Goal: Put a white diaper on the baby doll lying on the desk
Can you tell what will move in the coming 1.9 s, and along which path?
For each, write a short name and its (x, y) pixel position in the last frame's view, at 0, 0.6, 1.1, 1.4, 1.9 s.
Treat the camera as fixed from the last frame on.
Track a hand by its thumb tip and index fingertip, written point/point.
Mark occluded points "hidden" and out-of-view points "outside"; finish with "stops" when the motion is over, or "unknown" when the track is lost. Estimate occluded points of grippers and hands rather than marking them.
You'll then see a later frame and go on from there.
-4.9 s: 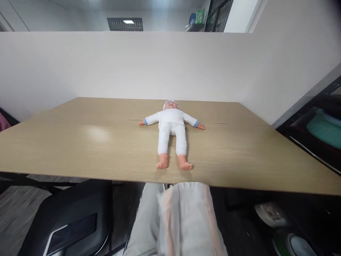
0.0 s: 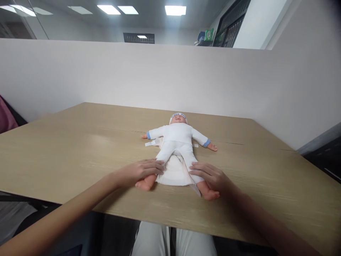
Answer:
white diaper with orange print: (175, 169) (176, 170) (176, 158) (181, 144) (177, 140)
left hand: (150, 178)/(166, 176) (158, 185)/(168, 179) (166, 153)/(166, 155) (174, 132)/(172, 134) (174, 127)/(168, 132)
right hand: (201, 175)/(190, 175) (188, 185)/(183, 169) (196, 163)/(189, 162) (192, 138)/(188, 142) (187, 132)/(185, 135)

